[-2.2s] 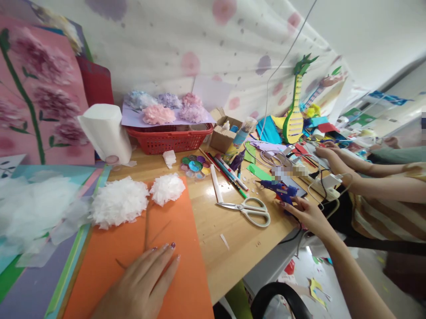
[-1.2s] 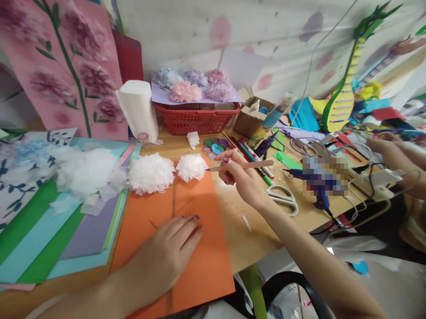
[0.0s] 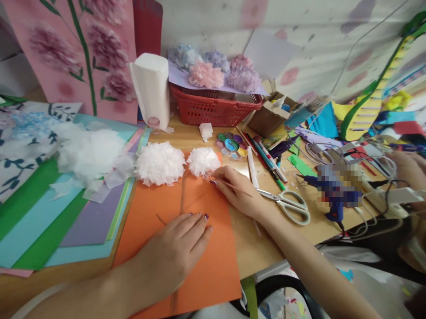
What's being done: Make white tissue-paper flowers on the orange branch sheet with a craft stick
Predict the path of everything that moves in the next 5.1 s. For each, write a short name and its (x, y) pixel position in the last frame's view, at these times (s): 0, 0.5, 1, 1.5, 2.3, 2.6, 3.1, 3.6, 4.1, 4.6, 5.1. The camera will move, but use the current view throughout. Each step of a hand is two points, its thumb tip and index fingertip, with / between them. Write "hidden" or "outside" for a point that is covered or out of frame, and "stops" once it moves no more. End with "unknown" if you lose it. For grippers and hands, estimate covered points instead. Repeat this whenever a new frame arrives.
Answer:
wooden craft stick: (230, 185) (214, 184) (214, 183) (232, 189) (238, 185) (228, 186) (228, 183) (216, 182) (210, 185) (216, 188) (227, 191)
small white tissue piece: hidden hidden hidden (208, 176) (210, 176) (204, 177) (204, 173) (206, 175) (208, 176) (210, 177) (218, 180)
left hand: (189, 245)/(204, 229) (188, 245)/(204, 231) (190, 241)/(201, 230) (193, 243)/(202, 229) (192, 241)/(202, 229) (191, 242)/(202, 229) (190, 242)/(202, 231) (188, 187)/(191, 176) stops
right hand: (208, 181)/(207, 181) (211, 196)/(209, 196) (210, 196)/(205, 193) (225, 189)/(222, 191) (228, 178)/(225, 189) (218, 184)/(214, 187) (216, 180)/(211, 180) (216, 188)/(209, 190) (206, 197)/(200, 197) (215, 196)/(206, 193) (231, 204)/(220, 197)

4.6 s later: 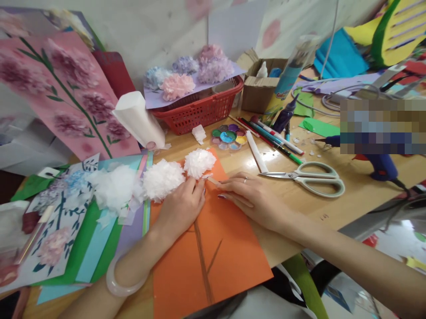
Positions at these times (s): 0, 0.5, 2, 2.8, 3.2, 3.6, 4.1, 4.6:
wooden craft stick: (217, 184) (227, 185) (251, 204) (255, 225) (270, 221) (276, 211) (281, 207) (313, 225)
small white tissue piece: (208, 176) (216, 177) (221, 192) (220, 209) (211, 212) (202, 200) (205, 204) hidden
left hand: (193, 191)/(196, 181) (191, 191)/(195, 181) (193, 187)/(213, 200) (205, 209)/(213, 212) (196, 209)/(202, 208) (198, 202)/(192, 197) (208, 206)/(199, 198) (245, 258)/(239, 251)
right hand: (218, 193)/(209, 192) (235, 196)/(223, 193) (263, 213)/(261, 209) (261, 226)/(257, 225) (284, 218)/(271, 209) (290, 215)/(278, 206) (302, 206)/(275, 203) (304, 259)/(281, 234)

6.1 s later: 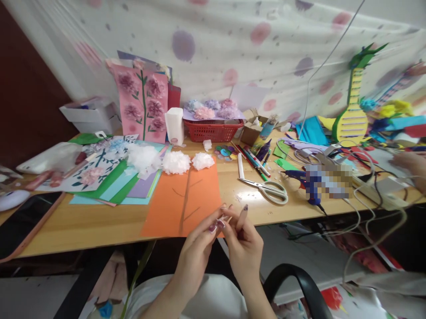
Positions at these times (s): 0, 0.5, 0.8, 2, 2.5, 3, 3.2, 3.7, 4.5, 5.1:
wooden craft stick: (242, 219) (251, 207) (261, 208) hidden (270, 212) (218, 210) (228, 212) (234, 200) (230, 188) (228, 180)
left hand: (212, 226)/(217, 211) (211, 224)/(223, 207) (194, 214)/(211, 201) (183, 217)/(196, 195) (199, 207)/(204, 196) (204, 200)/(204, 199) (197, 190)/(198, 197) (201, 187)/(208, 202) (118, 156)/(117, 148) (138, 153)/(136, 154)
right hand: (214, 222)/(213, 214) (228, 207)/(226, 216) (226, 205)/(225, 208) (256, 203)/(257, 228) (270, 222)/(264, 222) (217, 221)/(213, 233) (220, 228)/(213, 210) (222, 186)/(211, 187) unknown

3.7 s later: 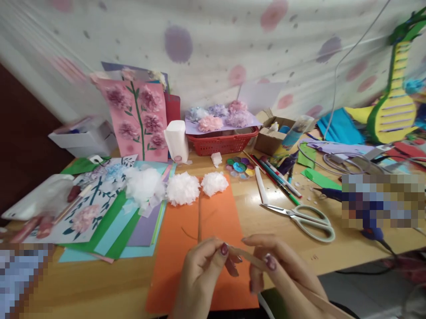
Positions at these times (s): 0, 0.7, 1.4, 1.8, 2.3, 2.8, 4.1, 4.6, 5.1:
wooden craft stick: (280, 276) (262, 235) (253, 216) (252, 210) (251, 204) (247, 208) (250, 205) (245, 210) (248, 205)
small white tissue piece: hidden hidden (146, 180) (146, 175) (226, 202) (223, 210) (224, 209) (223, 214) (227, 209)
left hand: (222, 243)/(234, 264) (110, 198)/(110, 184) (137, 182)/(135, 184) (142, 179)/(136, 172) (218, 203)/(217, 192) (215, 207)/(216, 193) (218, 208)/(213, 193) (216, 209)/(213, 194) (220, 209)/(217, 197)

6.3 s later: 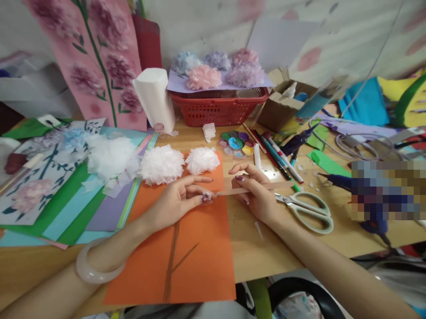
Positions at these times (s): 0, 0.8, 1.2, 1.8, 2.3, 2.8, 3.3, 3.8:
wooden craft stick: (248, 189) (244, 186) (246, 180) (239, 181) (232, 186) (225, 189) (237, 187) (239, 186)
small white tissue piece: (208, 196) (213, 174) (212, 178) hidden hidden hidden hidden hidden
left hand: (201, 198)/(205, 183) (195, 169)/(201, 156) (194, 170)/(200, 156) (194, 171)/(199, 157) (182, 199)/(182, 183) (183, 201)/(183, 190) (181, 200)/(183, 189) (179, 199)/(183, 190)
right hand: (228, 177)/(226, 175) (222, 171)/(227, 166) (228, 163)/(221, 176) (222, 168)/(220, 179) (215, 180)/(212, 183) (214, 187)/(205, 189) (222, 183)/(222, 189) (220, 181)/(215, 185)

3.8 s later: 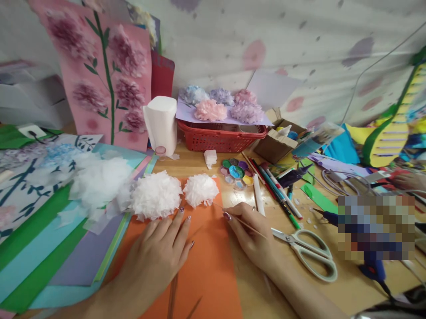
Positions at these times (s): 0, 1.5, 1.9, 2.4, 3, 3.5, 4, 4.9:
wooden craft stick: (244, 223) (223, 216) (258, 219) (221, 212) (235, 219) (226, 209) (222, 213) (223, 215)
left hand: (177, 236)/(181, 223) (199, 228)/(200, 207) (198, 227)/(200, 207) (194, 237)/(199, 225) (188, 237)/(198, 226) (188, 235)/(198, 224) (138, 192)/(125, 210) (98, 171)/(95, 172)
right hand: (223, 216)/(217, 220) (227, 226)/(210, 222) (235, 215)/(224, 212) (224, 220)/(210, 217) (227, 221)/(213, 218) (231, 220)/(216, 217) (229, 228)/(213, 226) (229, 230)/(212, 229)

